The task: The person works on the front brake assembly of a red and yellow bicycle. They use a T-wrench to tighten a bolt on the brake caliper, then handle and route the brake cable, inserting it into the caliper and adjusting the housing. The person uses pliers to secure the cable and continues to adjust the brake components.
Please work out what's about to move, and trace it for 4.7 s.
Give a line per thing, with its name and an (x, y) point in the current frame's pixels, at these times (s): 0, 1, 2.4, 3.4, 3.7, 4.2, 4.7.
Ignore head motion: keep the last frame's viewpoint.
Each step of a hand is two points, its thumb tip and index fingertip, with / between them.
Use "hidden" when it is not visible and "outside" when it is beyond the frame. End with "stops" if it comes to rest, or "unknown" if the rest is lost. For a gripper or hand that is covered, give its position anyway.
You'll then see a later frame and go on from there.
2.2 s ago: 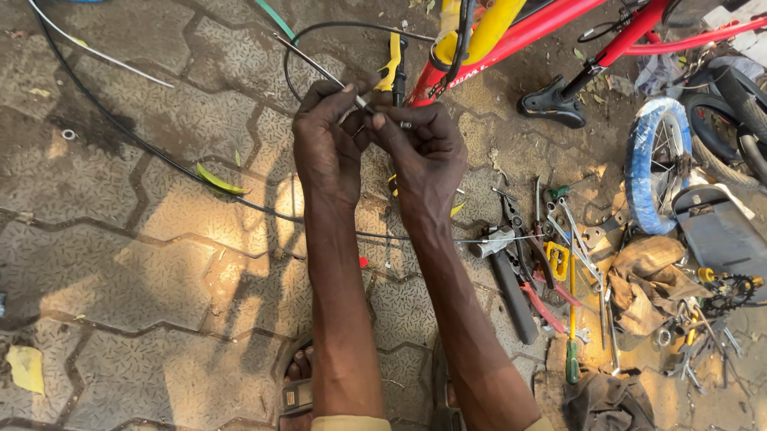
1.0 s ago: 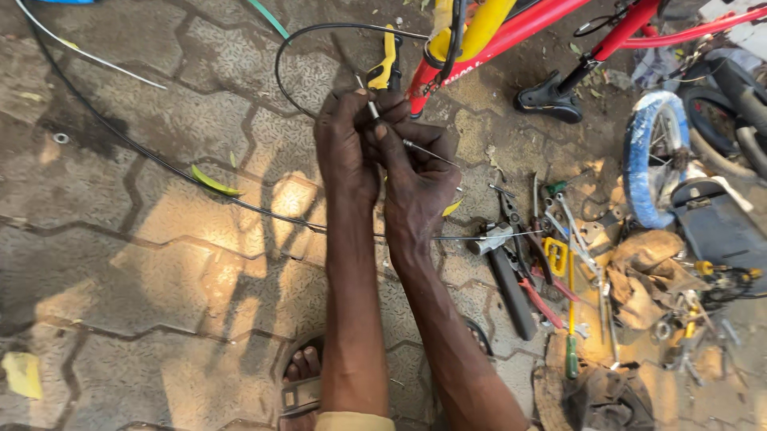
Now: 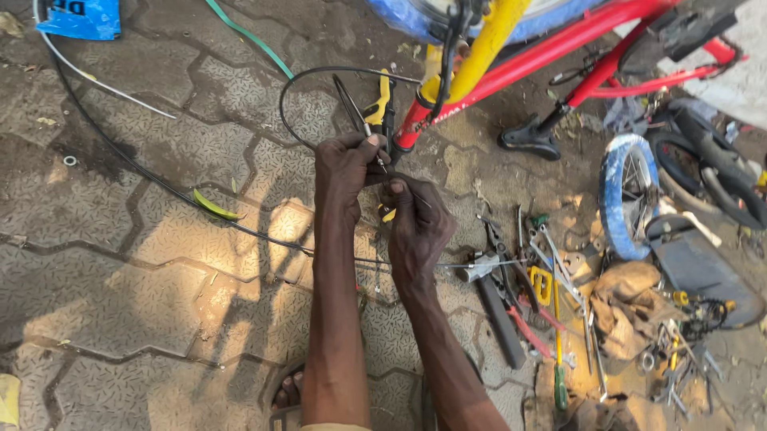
black brake cable with silver tip: (368, 132) (403, 181) (379, 167) (323, 122) (327, 126) (379, 182) (408, 178)
left hand: (376, 139)/(382, 140) (398, 194)/(385, 201) (379, 165)/(374, 147) (297, 104)/(302, 99) (298, 65)/(306, 48) (379, 162)/(375, 145) (410, 173)/(414, 157)
right hand: (397, 182)/(391, 177) (418, 139)/(401, 143) (411, 146)/(397, 139) (358, 166)/(373, 124) (351, 180)/(352, 174) (398, 234)/(392, 232) (426, 199)/(424, 184)

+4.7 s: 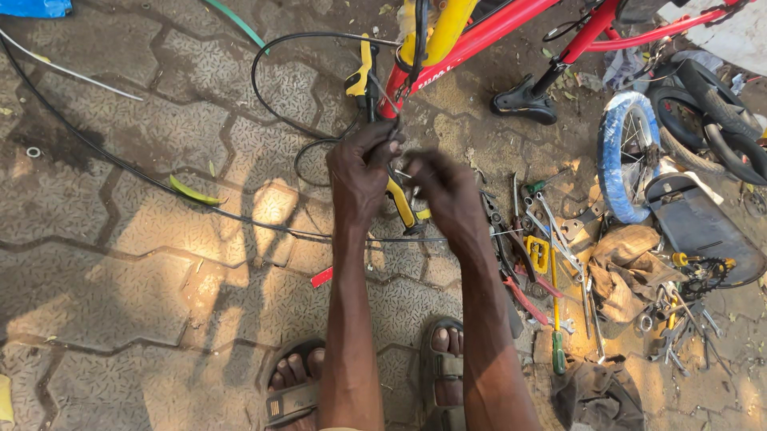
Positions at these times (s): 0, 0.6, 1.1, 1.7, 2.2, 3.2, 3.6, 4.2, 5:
black brake cable with silver tip: (389, 150) (399, 169) (399, 191) (403, 208) (421, 175) (402, 153) (412, 151) (387, 136) (374, 126)
left hand: (391, 144)/(395, 127) (364, 137)/(363, 140) (405, 101)/(402, 84) (384, 79)/(387, 58) (390, 69)/(389, 50) (394, 67)/(383, 41) (391, 50)/(395, 51) (399, 41)/(393, 51) (391, 26)/(390, 27)
right hand: (410, 171)/(407, 155) (424, 145)/(425, 145) (409, 161)/(405, 157) (406, 164)/(395, 161) (418, 117)/(405, 118) (416, 93)/(410, 87) (422, 93)/(415, 85) (401, 123)/(408, 102) (378, 126)/(373, 110)

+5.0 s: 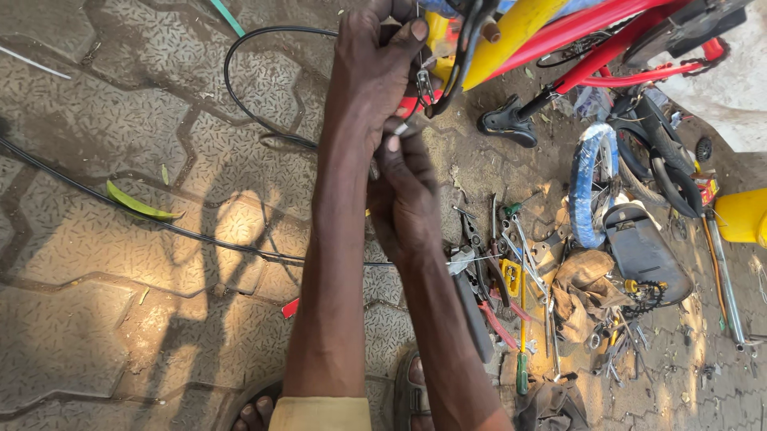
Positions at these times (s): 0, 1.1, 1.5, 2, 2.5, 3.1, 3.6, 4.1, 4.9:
black brake cable with silver tip: (383, 144) (358, 141) (351, 134) (384, 119) (362, 150) (357, 126) (401, 119) (385, 140) (407, 138)
red and yellow bicycle: (521, 50) (574, 33) (570, 42) (570, 42) (570, 42) (570, 42) (570, 42) (512, 35) (524, 38)
left hand: (422, 21)/(419, 21) (445, 25)/(447, 31) (438, 26)/(440, 29) outside (377, 8)/outside (374, 4)/outside (395, 2)/(398, 2) (399, 19)/(400, 22) outside
right hand: (391, 145)/(385, 122) (520, 55)/(507, 62) (480, 157)/(476, 151) (411, 159)/(395, 135) (382, 153)/(361, 127) (393, 110)/(368, 112) (388, 135)/(391, 127) (397, 29)/(405, 36) (425, 14)/(428, 8)

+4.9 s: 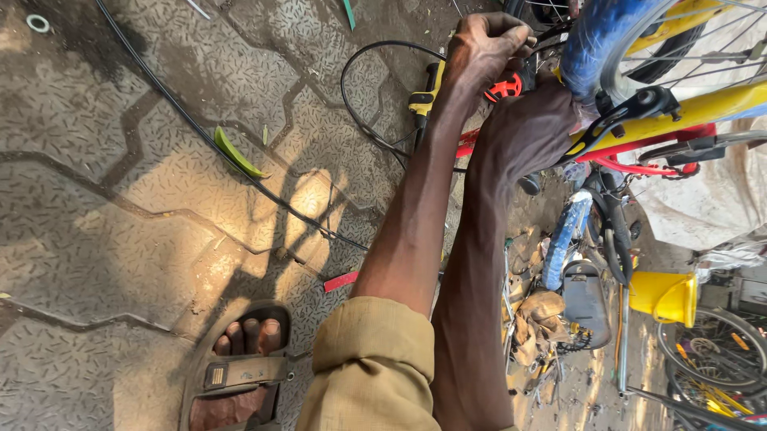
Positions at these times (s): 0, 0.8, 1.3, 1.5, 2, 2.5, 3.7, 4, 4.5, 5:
black brake cable with silver tip: (460, 170) (461, 167) (461, 166) (460, 167) (459, 165) (523, 85) (460, 187) (458, 202) (466, 221) (454, 228)
red and yellow bicycle: (611, 132) (608, 129) (611, 131) (608, 132) (609, 129) (634, 126) (634, 144) (624, 133) (619, 115) (606, 124)
left hand: (524, 29)/(523, 33) (532, 25)/(521, 29) (535, 13)/(532, 31) (536, 19)/(526, 35) (526, 21)/(520, 45) (536, 24)/(527, 42) (538, 40)/(530, 64) (540, 38)/(533, 64) (522, 49)/(533, 60) (526, 48)/(528, 65)
right hand: (542, 82)/(541, 76) (534, 85)/(534, 79) (529, 76)/(537, 88) (524, 74)/(533, 84) (529, 67)/(539, 82) (538, 71)/(548, 86) (547, 98)/(542, 96) (542, 118)/(547, 86) (542, 144)/(547, 90) (543, 132)/(551, 93)

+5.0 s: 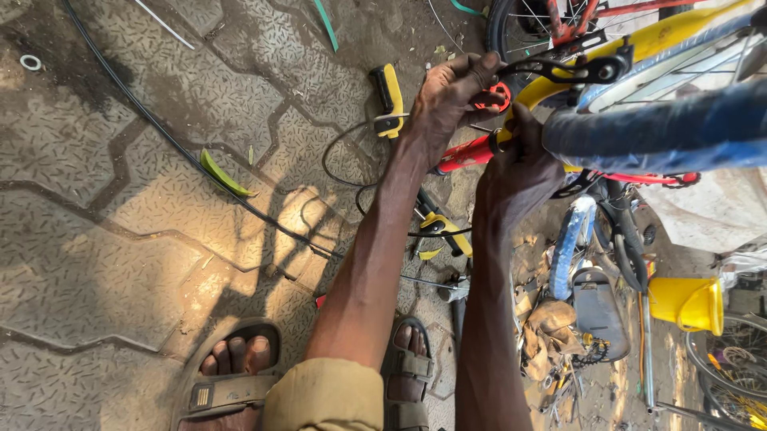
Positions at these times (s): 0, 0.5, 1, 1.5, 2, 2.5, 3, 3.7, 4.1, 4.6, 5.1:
black brake cable with silver tip: (437, 233) (430, 237) (416, 231) (418, 234) (417, 233) (426, 240) (437, 247) (432, 250) (428, 247) (433, 242) (433, 243)
red and yellow bicycle: (575, 126) (575, 127) (565, 123) (560, 123) (559, 123) (568, 123) (571, 122) (582, 127) (580, 135) (578, 162) (582, 153)
left hand: (493, 57)/(499, 73) (486, 72)/(495, 60) (485, 74)/(485, 66) (481, 69)/(485, 62) (481, 71)/(485, 62) (480, 84)/(485, 74) (480, 106)/(482, 89) (483, 116)/(490, 101) (480, 108)/(487, 101) (475, 101)/(476, 96) (479, 87)/(479, 93)
right hand: (515, 137)/(518, 99) (509, 139)/(510, 103) (499, 137)/(504, 96) (499, 139)/(503, 96) (499, 135)/(502, 92) (505, 142)/(506, 103) (506, 141)/(499, 110) (502, 141)/(499, 118) (500, 146)/(497, 120) (492, 135)/(497, 114) (488, 129)/(498, 115)

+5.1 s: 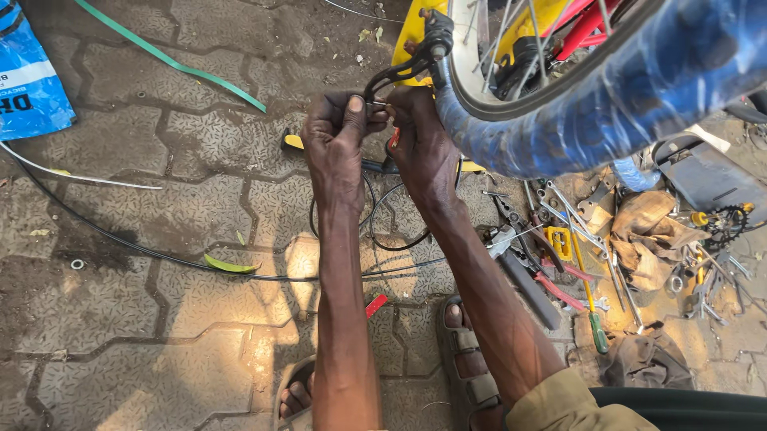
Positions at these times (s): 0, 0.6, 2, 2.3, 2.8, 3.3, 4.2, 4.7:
black brake cable with silver tip: (405, 247) (397, 241) (371, 246) (373, 243) (375, 245) (396, 229) (406, 233) (404, 235)
red and yellow bicycle: (503, 78) (506, 81) (505, 65) (497, 68) (479, 82) (463, 91) (484, 70) (484, 70)
metal T-wrench: (432, 213) (432, 213) (432, 213) (432, 213) (432, 213) (432, 213) (428, 218) (435, 159)
left hand: (357, 96)/(362, 100) (365, 97)/(369, 99) (346, 85)/(351, 82) (360, 116)/(375, 103) (341, 111)/(358, 109) (352, 109)/(367, 117) (368, 100)/(373, 113) (371, 97)/(377, 105)
right hand: (401, 115)/(397, 101) (402, 132)/(469, 119) (377, 95)/(447, 91) (377, 98)/(432, 91) (377, 102)/(438, 93) (383, 137)/(394, 117) (425, 215)/(428, 212) (423, 164)/(436, 163)

